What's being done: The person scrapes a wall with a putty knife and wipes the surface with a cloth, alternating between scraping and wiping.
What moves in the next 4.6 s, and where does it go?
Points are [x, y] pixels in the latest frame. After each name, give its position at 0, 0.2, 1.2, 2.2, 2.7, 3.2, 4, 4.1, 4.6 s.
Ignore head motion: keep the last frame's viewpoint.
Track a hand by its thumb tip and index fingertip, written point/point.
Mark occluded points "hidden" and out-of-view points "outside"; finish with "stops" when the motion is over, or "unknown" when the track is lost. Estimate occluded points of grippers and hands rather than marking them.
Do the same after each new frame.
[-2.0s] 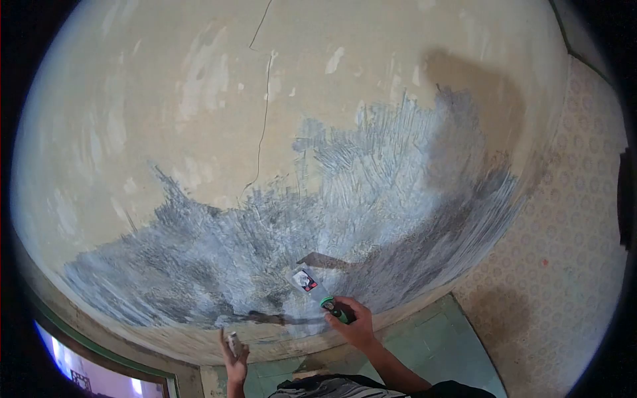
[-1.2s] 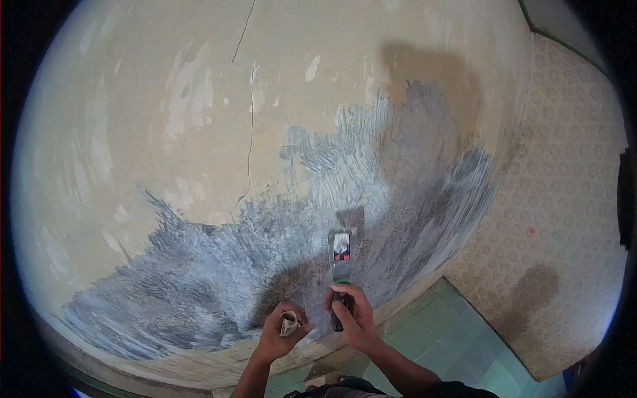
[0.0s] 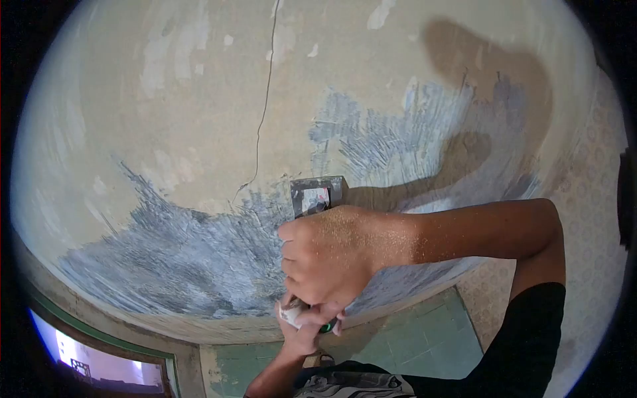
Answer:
putty knife with green and black handle: [314, 203] [310, 202] [307, 194] [310, 186] [331, 198] [335, 204] [312, 181] [315, 181] [322, 171]
small folded whitish cloth: [292, 313] [295, 311] [287, 318] [293, 306] [304, 311] [314, 316] [295, 315] stops
left hand: [329, 303]/[330, 302] [332, 303]/[327, 293] [330, 316]/[315, 294] [339, 302]/[344, 303] [349, 314]/[351, 316] [358, 324]/[361, 310] [353, 327]/[351, 313] [351, 324]/[354, 315] [343, 315]/[349, 303]
right hand: [310, 305]/[322, 270] [313, 305]/[318, 267] [311, 297]/[312, 269] [316, 296]/[320, 266] [324, 304]/[331, 273] [333, 300]/[338, 273] [317, 303]/[320, 270] [317, 301]/[321, 265] [322, 294]/[327, 259]

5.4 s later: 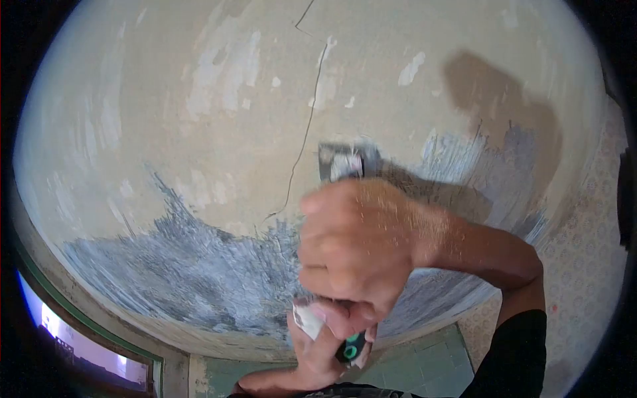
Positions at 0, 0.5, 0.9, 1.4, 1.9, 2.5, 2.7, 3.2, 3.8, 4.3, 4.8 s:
putty knife with green and black handle: [342, 170] [328, 166] [331, 187] [319, 155] [339, 149] [344, 149] [345, 172] [335, 146] [325, 157] [301, 113] [364, 199]
small folded whitish cloth: [307, 318] [299, 315] [302, 330] [284, 309] [292, 305] [302, 316] [309, 324] [294, 311] [288, 317] [250, 282] [318, 326]
left hand: [359, 330]/[355, 309] [347, 329]/[354, 321] [339, 314]/[340, 302] [332, 308]/[341, 304] [333, 299]/[349, 302] [333, 303]/[342, 298] [360, 317]/[368, 314] [363, 319]/[362, 308] [341, 314]/[347, 310] [281, 283]/[311, 293] [347, 327]/[353, 321]
right hand: [337, 311]/[343, 277] [331, 301]/[335, 268] [327, 317]/[335, 285] [312, 300]/[320, 268] [319, 292]/[337, 263] [329, 291]/[347, 261] [329, 301]/[345, 274] [325, 290]/[336, 257] [316, 303]/[325, 273] [293, 273]/[295, 241] [338, 318]/[353, 292]

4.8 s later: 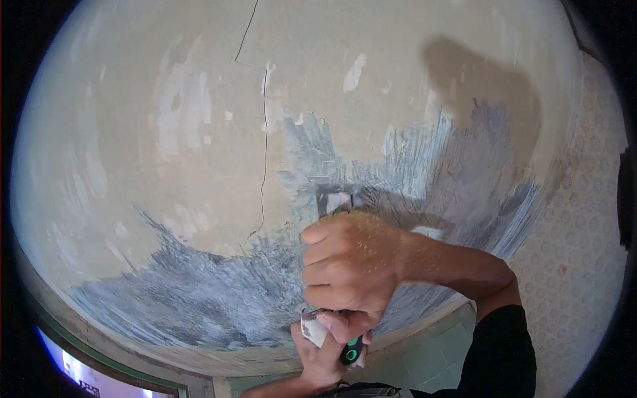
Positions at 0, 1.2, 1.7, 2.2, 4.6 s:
putty knife with green and black handle: [335, 204] [359, 188] [351, 174] [343, 163] [373, 138]
small folded whitish cloth: [314, 329] [346, 320] [343, 317] [341, 312] [360, 285]
left hand: [339, 326]/[346, 320] [375, 318]/[384, 312] [385, 320]/[386, 309] [374, 323]/[370, 298] [428, 287]/[395, 267]
right hand: [328, 319]/[338, 293] [365, 302]/[370, 272] [363, 293]/[371, 264] [360, 294]/[367, 261] [386, 261]/[392, 234]

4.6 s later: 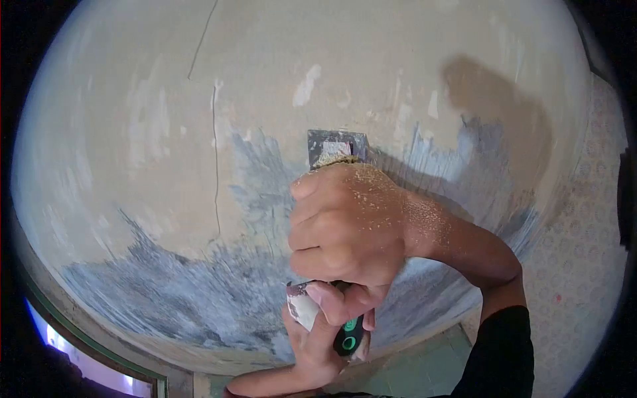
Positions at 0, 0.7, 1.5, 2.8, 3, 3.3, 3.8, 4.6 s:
putty knife with green and black handle: [331, 155] [358, 197] [347, 288] [278, 353] [223, 336] [185, 337] [173, 345] [189, 341]
small folded whitish cloth: [303, 306] [334, 329] [298, 347] hidden hidden [378, 274] [367, 182] [298, 246]
left hand: [374, 321]/[346, 294] [370, 311]/[376, 304] [323, 348]/[322, 344] [293, 377]/[298, 361] [243, 353]/[248, 336] [195, 356]/[200, 340] [182, 360]/[183, 345] [196, 359]/[200, 347]
right hand: [331, 287]/[339, 260] [351, 310]/[366, 288] [325, 344]/[339, 333] [283, 387]/[288, 364] [287, 385]/[290, 372] [371, 290]/[374, 272] [339, 225]/[363, 190] [265, 293]/[297, 243]

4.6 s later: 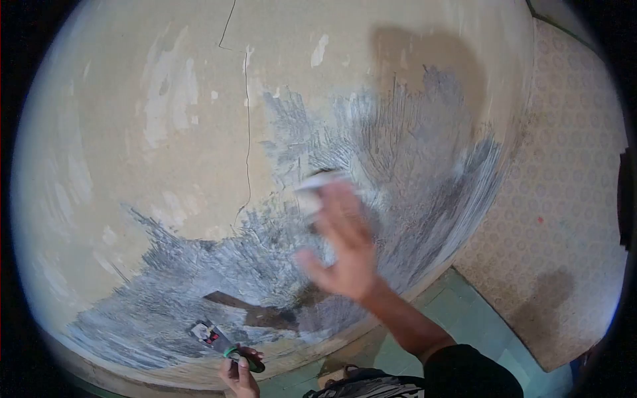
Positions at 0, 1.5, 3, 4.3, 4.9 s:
putty knife with green and black handle: [225, 346] [241, 345] [254, 347] [291, 311] [270, 267]
small folded whitish cloth: [320, 193] [383, 121] [294, 207] [319, 362] [281, 363]
left hand: [240, 361]/[237, 348] [259, 359]/[256, 347] [273, 361]/[275, 355] [294, 324]/[274, 308] [314, 332]/[300, 321]
right hand: [301, 249]/[319, 191] [350, 181]/[370, 132] [303, 237]/[292, 211] [321, 351]/[317, 349] [298, 358]/[291, 350]

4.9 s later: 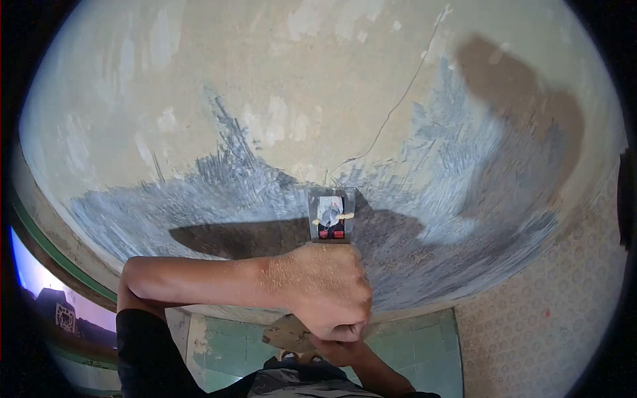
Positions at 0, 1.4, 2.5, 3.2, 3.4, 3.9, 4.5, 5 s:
putty knife with green and black handle: [331, 232] [330, 226] [334, 212] [322, 224] [325, 208] [324, 200] [320, 205] [315, 194]
small folded whitish cloth: [289, 334] [286, 333] [286, 330] [278, 338] [277, 329] [270, 327] [267, 331] [262, 326]
left hand: [346, 320]/[337, 302] [337, 306]/[333, 288] [342, 306]/[333, 285] [340, 317]/[329, 299] [341, 305]/[329, 286] [339, 299]/[320, 280] [331, 303]/[317, 283] [333, 301]/[315, 281]
right hand: [309, 336]/[306, 325] [301, 333]/[296, 322] [300, 326]/[301, 307] [296, 334]/[293, 308] [294, 328]/[288, 314] [289, 325]/[285, 307] [281, 329]/[279, 303] [276, 330]/[271, 310]

